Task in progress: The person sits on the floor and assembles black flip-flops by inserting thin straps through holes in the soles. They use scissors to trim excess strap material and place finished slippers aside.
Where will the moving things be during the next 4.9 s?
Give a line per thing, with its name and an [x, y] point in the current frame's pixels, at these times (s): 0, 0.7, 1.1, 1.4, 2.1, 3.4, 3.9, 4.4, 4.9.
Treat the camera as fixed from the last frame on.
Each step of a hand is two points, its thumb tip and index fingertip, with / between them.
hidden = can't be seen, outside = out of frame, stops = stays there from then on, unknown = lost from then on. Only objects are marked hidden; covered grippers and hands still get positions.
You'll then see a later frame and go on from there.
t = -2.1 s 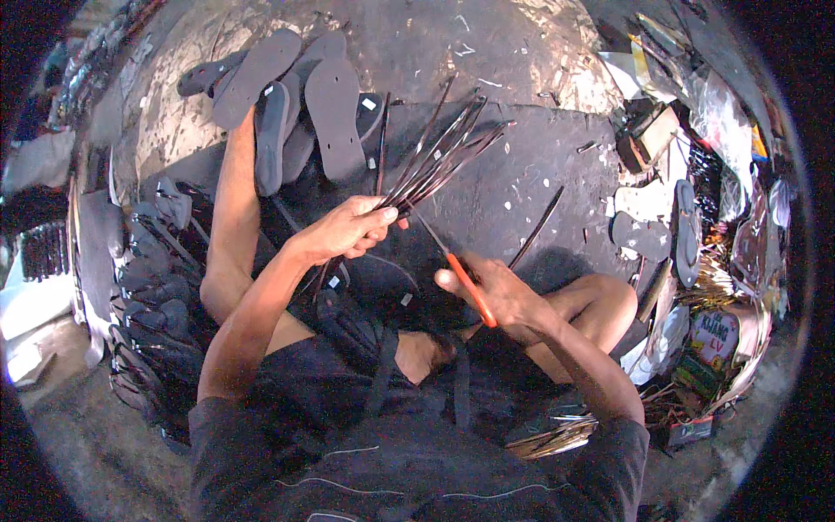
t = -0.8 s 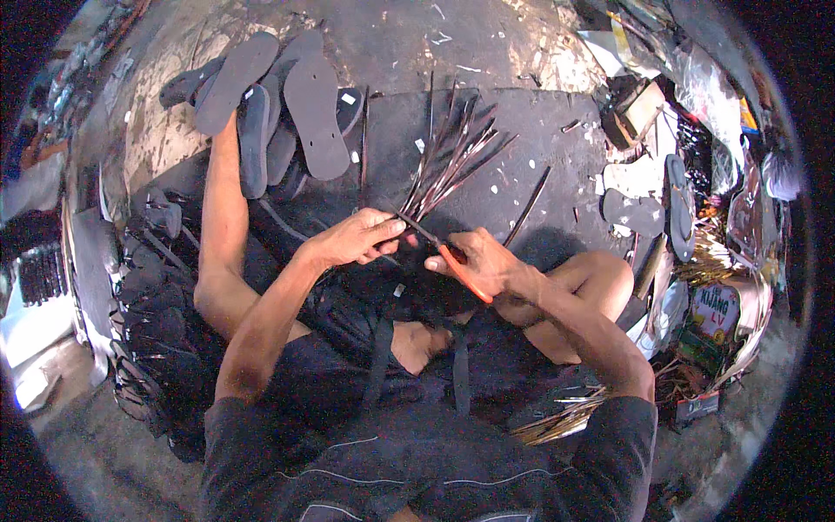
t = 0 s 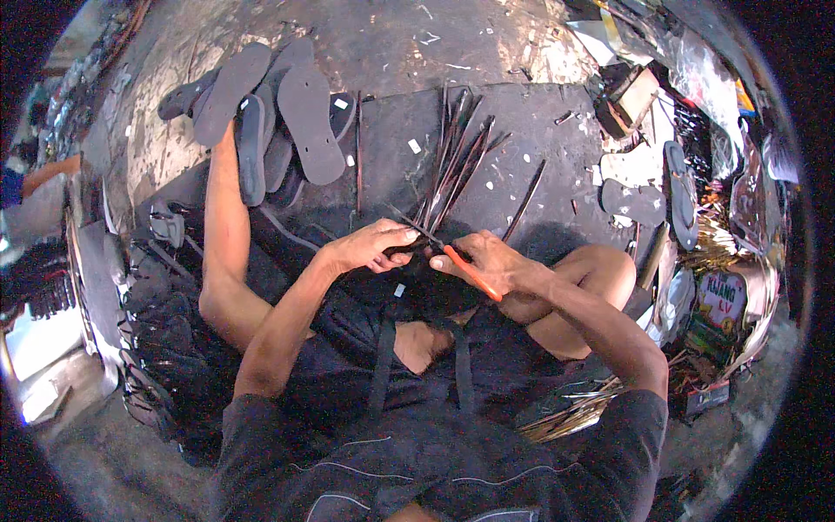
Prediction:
orange-handled scissors: [449, 252] [527, 234] [594, 164] [593, 159] [593, 159] [593, 159] [596, 164] [581, 204] [631, 194]
bundle of thin dark straps: [398, 247] [356, 202] [393, 53] [380, 53] stops
bundle of thin dark straps: [453, 163] [449, 160] [449, 160] [449, 160] [476, 155] [403, 179] [330, 171] [415, 184] [593, 139]
single thin dark strap: [359, 151] [359, 151] [359, 151] [351, 163] [171, 310] hidden hidden hidden hidden
left hand: [418, 232]/[425, 253] [398, 165]/[408, 164] [360, 75]/[339, 66] [348, 207]/[339, 203] [282, 213]/[217, 203] [416, 161]/[408, 160] [296, 110]/[336, 111] [426, 133]/[457, 151] [608, 147]/[590, 148]
right hand: [434, 264]/[459, 267] [504, 229]/[506, 230] [584, 169]/[596, 158] [455, 186]/[486, 164] [465, 173]/[476, 171] [390, 177]/[393, 182] [593, 167]/[609, 169] [547, 198]/[558, 196] [592, 194]/[604, 194]

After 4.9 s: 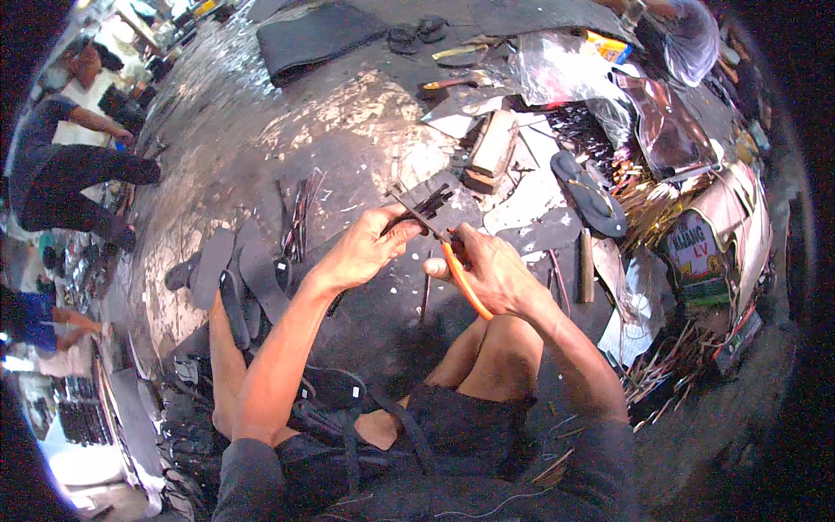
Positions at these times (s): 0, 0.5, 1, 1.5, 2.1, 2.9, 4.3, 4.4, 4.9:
orange-handled scissors: [447, 248] [517, 220] [536, 214] [540, 220] [539, 245] [551, 286] stops
bundle of thin dark straps: [389, 232] [466, 191] [485, 186] [484, 189] [449, 211] [345, 317] stops
pair of glossy brown straps: hidden hidden hidden hidden hidden [312, 329] [296, 353] [303, 359] [293, 363]
left hand: [419, 226]/[419, 232] [497, 192]/[494, 207] [512, 186]/[509, 203] [515, 190]/[505, 201] [480, 182]/[483, 194] [284, 310]/[279, 307] [292, 360]/[291, 348] [299, 363]/[301, 354] [293, 370]/[289, 359]
right hand: [425, 266]/[462, 255] [497, 227]/[515, 241] [514, 212]/[537, 233] [515, 216]/[536, 237] [523, 232]/[547, 250] [381, 270]/[388, 264] [306, 364]/[299, 356] [311, 369]/[306, 360] [302, 376]/[296, 365]

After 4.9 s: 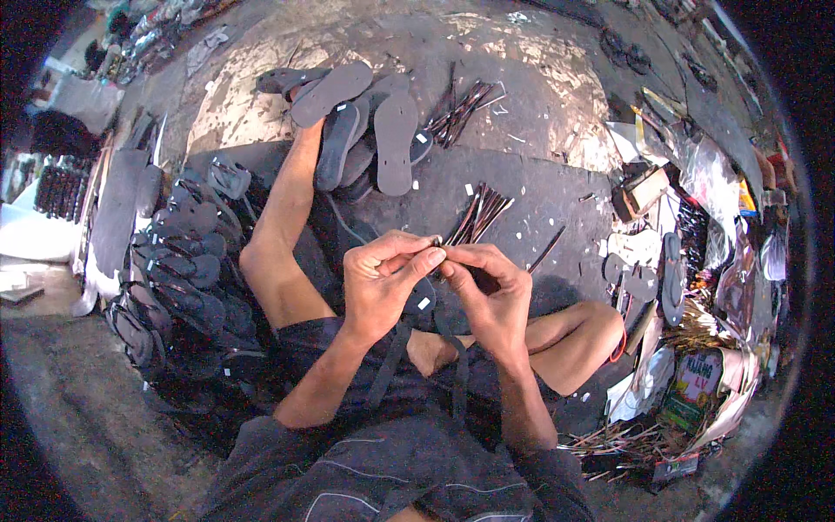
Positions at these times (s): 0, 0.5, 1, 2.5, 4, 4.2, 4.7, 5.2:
black flip-flop sole with white sticker: [411, 292] [386, 277] [450, 218] hidden [441, 194] [432, 195] [431, 181] [444, 179]
pair of glossy brown straps: [441, 248] [572, 243] [470, 219] hidden [488, 179] [485, 179] [474, 191] [491, 193]
left hand: [435, 254]/[435, 240] [347, 256]/[372, 227] [454, 226]/[445, 201] [439, 239]/[432, 193] [439, 263]/[441, 228] [432, 245]/[437, 225] [442, 240]/[436, 210] [447, 243]/[443, 216]
right hand: [444, 267]/[446, 252] [496, 228]/[506, 220] [471, 228]/[477, 220] [460, 238]/[462, 232] [481, 245]/[481, 240] [477, 240]/[477, 240] [461, 245]/[475, 244] [463, 242]/[473, 245]

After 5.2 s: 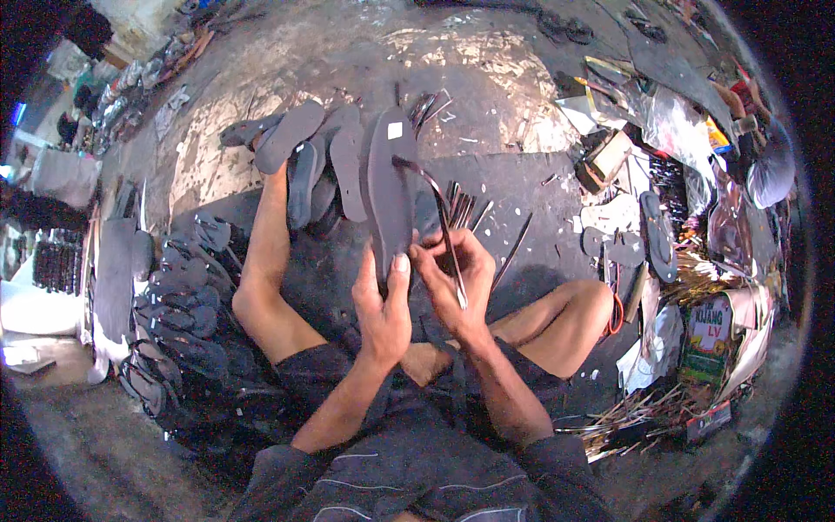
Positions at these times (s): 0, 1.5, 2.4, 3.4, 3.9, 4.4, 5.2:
black flip-flop sole with white sticker: [393, 196] [404, 246] [363, 225] [447, 251] [295, 268] hidden hidden
pair of glossy brown straps: [436, 198] [426, 212] [399, 229] [450, 238] [305, 263] hidden hidden
left hand: [400, 254]/[395, 230] [417, 282]/[415, 262] [378, 236]/[363, 216] [441, 290]/[425, 258] [323, 305]/[280, 288] [140, 423]/[127, 432] [449, 224]/[450, 213]
right hand: [419, 250]/[430, 250] [477, 211]/[486, 205] [410, 237]/[414, 224] [470, 218]/[474, 195] [491, 208]/[500, 201] [485, 208]/[491, 201] [486, 227]/[483, 220]

